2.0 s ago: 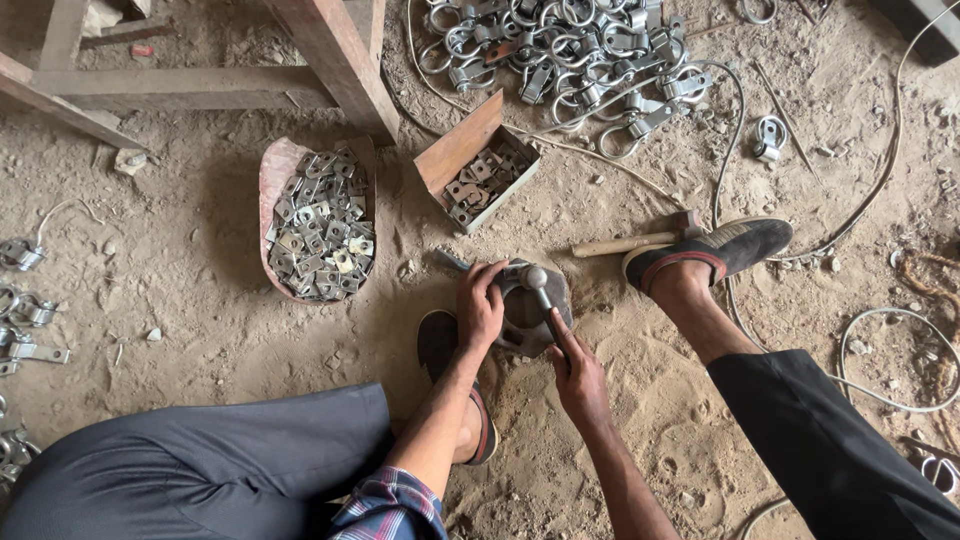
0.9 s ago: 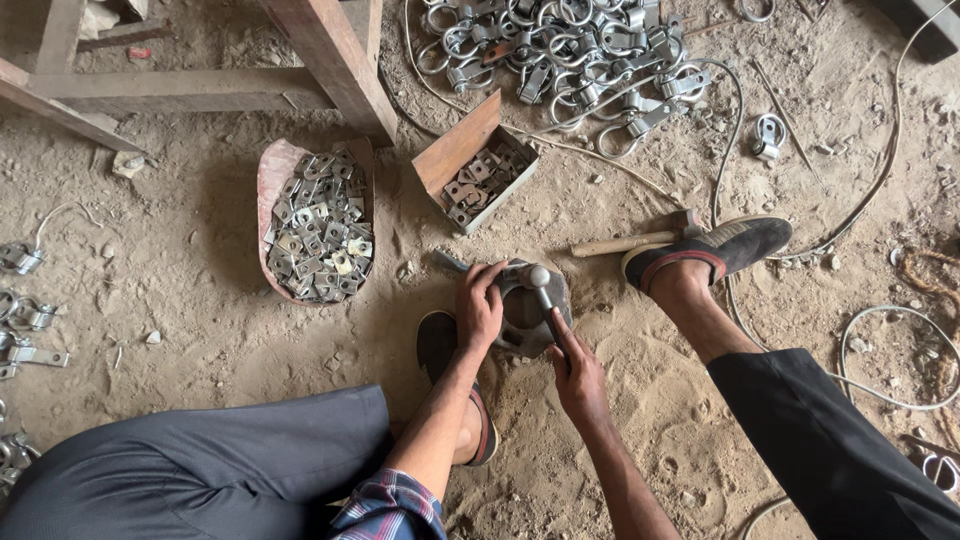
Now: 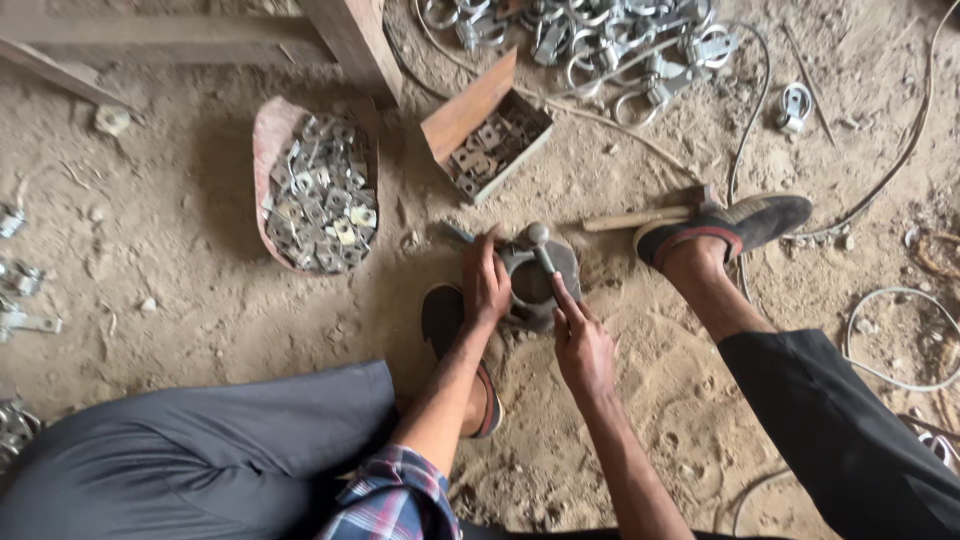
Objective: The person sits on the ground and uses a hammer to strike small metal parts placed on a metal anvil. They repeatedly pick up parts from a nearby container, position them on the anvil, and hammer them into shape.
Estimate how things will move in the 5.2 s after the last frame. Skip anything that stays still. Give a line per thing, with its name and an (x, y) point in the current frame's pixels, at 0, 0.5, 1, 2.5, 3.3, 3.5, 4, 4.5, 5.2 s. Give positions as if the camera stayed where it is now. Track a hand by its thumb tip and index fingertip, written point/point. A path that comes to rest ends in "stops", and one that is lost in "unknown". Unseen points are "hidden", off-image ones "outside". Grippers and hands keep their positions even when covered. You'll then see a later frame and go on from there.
ball-peen hammer with metal-sleeved handle: (550, 270) (571, 271) (562, 286) (569, 289) (571, 290) (570, 291) (572, 291) (570, 292) (555, 282)
left hand: (494, 255)/(498, 226) (520, 259)/(511, 241) (514, 258)/(515, 249) (525, 272)/(503, 243) stops
right hand: (556, 311)/(557, 275) (570, 318)/(580, 282) (562, 333)/(572, 298) (566, 332)/(577, 298) (567, 332)/(578, 297) (568, 332)/(579, 298) (569, 331)/(580, 297) (570, 332)/(580, 298) (559, 322)/(562, 288)

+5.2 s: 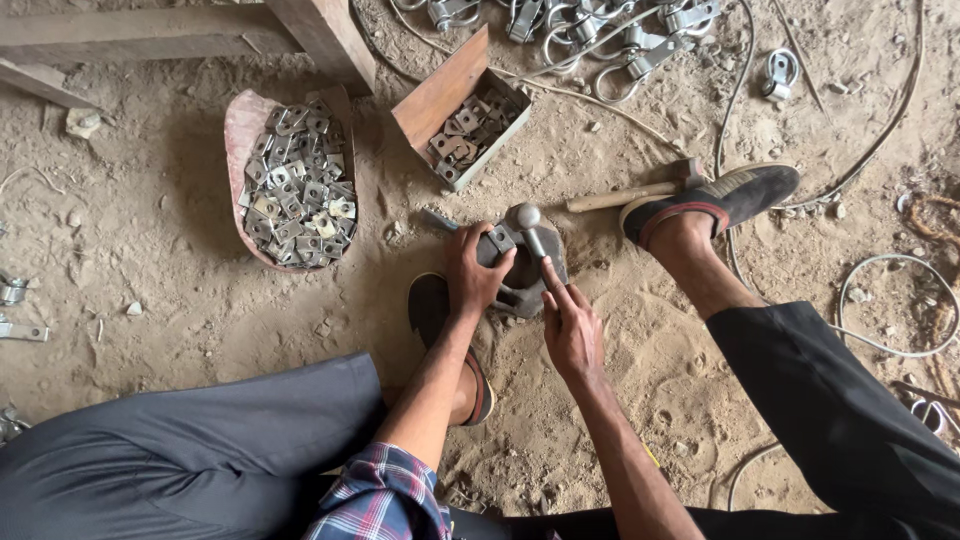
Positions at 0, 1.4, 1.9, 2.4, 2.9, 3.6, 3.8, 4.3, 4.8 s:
ball-peen hammer with metal-sleeved handle: (542, 255) (549, 259) (561, 245) (538, 240) (539, 243) (538, 247) (557, 257) stops
small metal bracket with hole: (501, 239) (504, 229) (509, 225) stops
left hand: (512, 251)/(488, 224) (509, 245)/(499, 221) (509, 261)/(504, 226) (511, 264)/(507, 229) (506, 266)/(500, 230) (505, 269)/(502, 231) stops
right hand: (547, 295)/(548, 260) (549, 297)/(555, 262) (559, 284)/(569, 253) (548, 278)/(549, 245) (548, 280)/(546, 243) (550, 291)/(548, 255) (559, 299)/(562, 265) (557, 304)/(562, 273) (558, 304)/(564, 273)

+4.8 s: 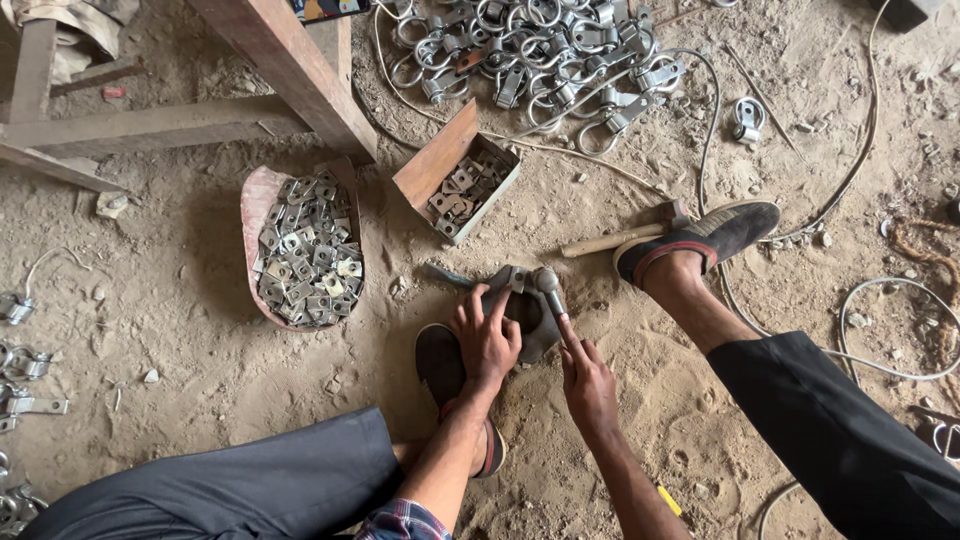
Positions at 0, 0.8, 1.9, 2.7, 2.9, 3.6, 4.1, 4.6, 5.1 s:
left hand: (503, 321)/(505, 285) (504, 283)/(500, 281) (525, 301)/(519, 271) (530, 302)/(521, 271) (530, 301)/(513, 263) (508, 282)/(497, 260) (510, 280)/(489, 266) (522, 300)/(505, 279) (512, 281)/(503, 271)

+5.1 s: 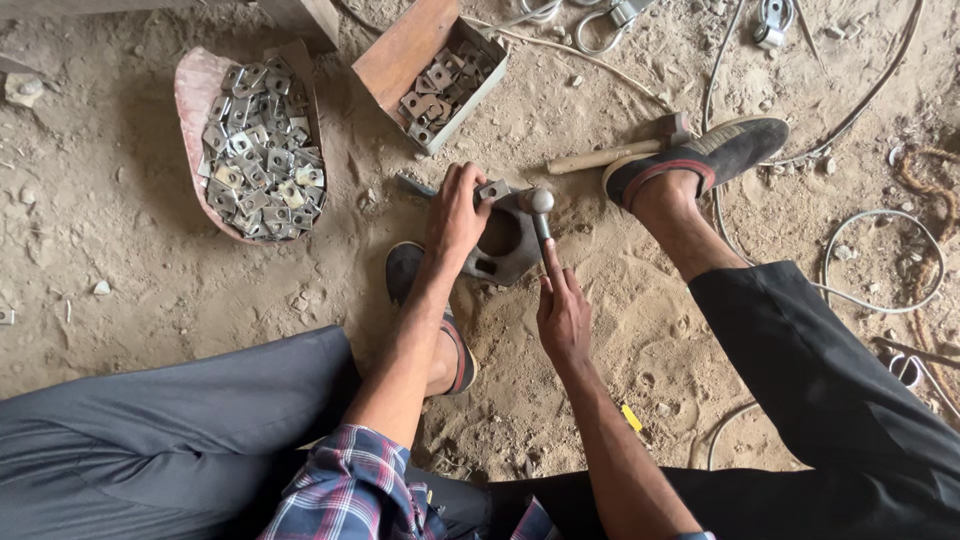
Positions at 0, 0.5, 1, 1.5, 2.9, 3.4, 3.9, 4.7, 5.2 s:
ball-peen hammer with metal-sleeved handle: (545, 239) (545, 239) (530, 224) (523, 212) (524, 220) (547, 239) (551, 242) (537, 211) (536, 224)
left hand: (490, 196)/(480, 184) (491, 203)/(466, 194) (490, 203)/(465, 194) (470, 192)/(447, 180) (510, 217)/(473, 189) (502, 212)/(491, 202) (497, 208)/(480, 194) (477, 210)/(463, 185) (477, 217)/(468, 190)
right hand: (544, 278)/(554, 241) (546, 278)/(554, 241) (533, 265)/(536, 230) (535, 266)/(526, 218) (534, 261)/(532, 225) (551, 277)/(557, 246) (550, 280)/(559, 247) (539, 254)/(544, 219) (536, 263)/(542, 226)

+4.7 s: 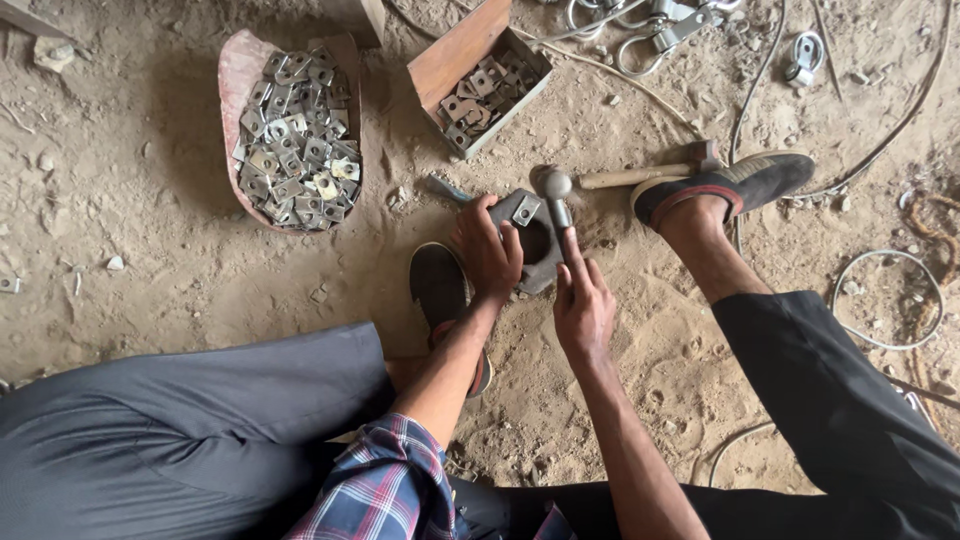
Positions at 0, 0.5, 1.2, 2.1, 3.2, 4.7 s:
ball-peen hammer with metal-sleeved handle: (564, 226) (562, 239) (569, 251) (567, 246) (561, 263) (560, 257)
left hand: (505, 221)/(493, 195) (503, 228)/(496, 201) (520, 217)/(509, 216) (505, 225)/(500, 197) (519, 215)/(515, 189) (525, 236)/(513, 210)
right hand: (563, 269)/(571, 235) (560, 278)/(568, 242) (565, 291)/(578, 255) (568, 285)/(576, 250) (561, 307)/(569, 268) (558, 296)/(569, 266)

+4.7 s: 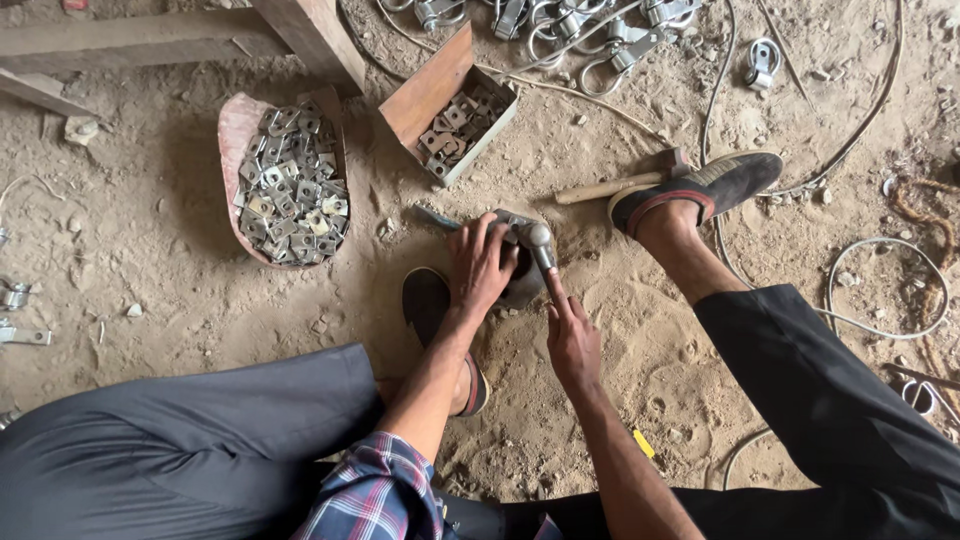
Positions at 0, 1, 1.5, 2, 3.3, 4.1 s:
ball-peen hammer with metal-sleeved handle: (549, 268) (528, 248) (549, 268) (548, 269) (516, 255) (531, 267)
small metal bracket with hole: (509, 219) (505, 236) (507, 225) (492, 228) (475, 204) (487, 202)
left hand: (516, 251)/(502, 227) (479, 244)/(459, 206) (508, 250)/(504, 223) (485, 235)/(482, 222) (447, 239)/(445, 225) (474, 206)/(472, 202)
right hand: (551, 306)/(558, 276) (540, 288)/(539, 251) (551, 308)/(558, 272) (550, 310)/(558, 277) (523, 294)/(520, 258) (539, 305)/(536, 272)

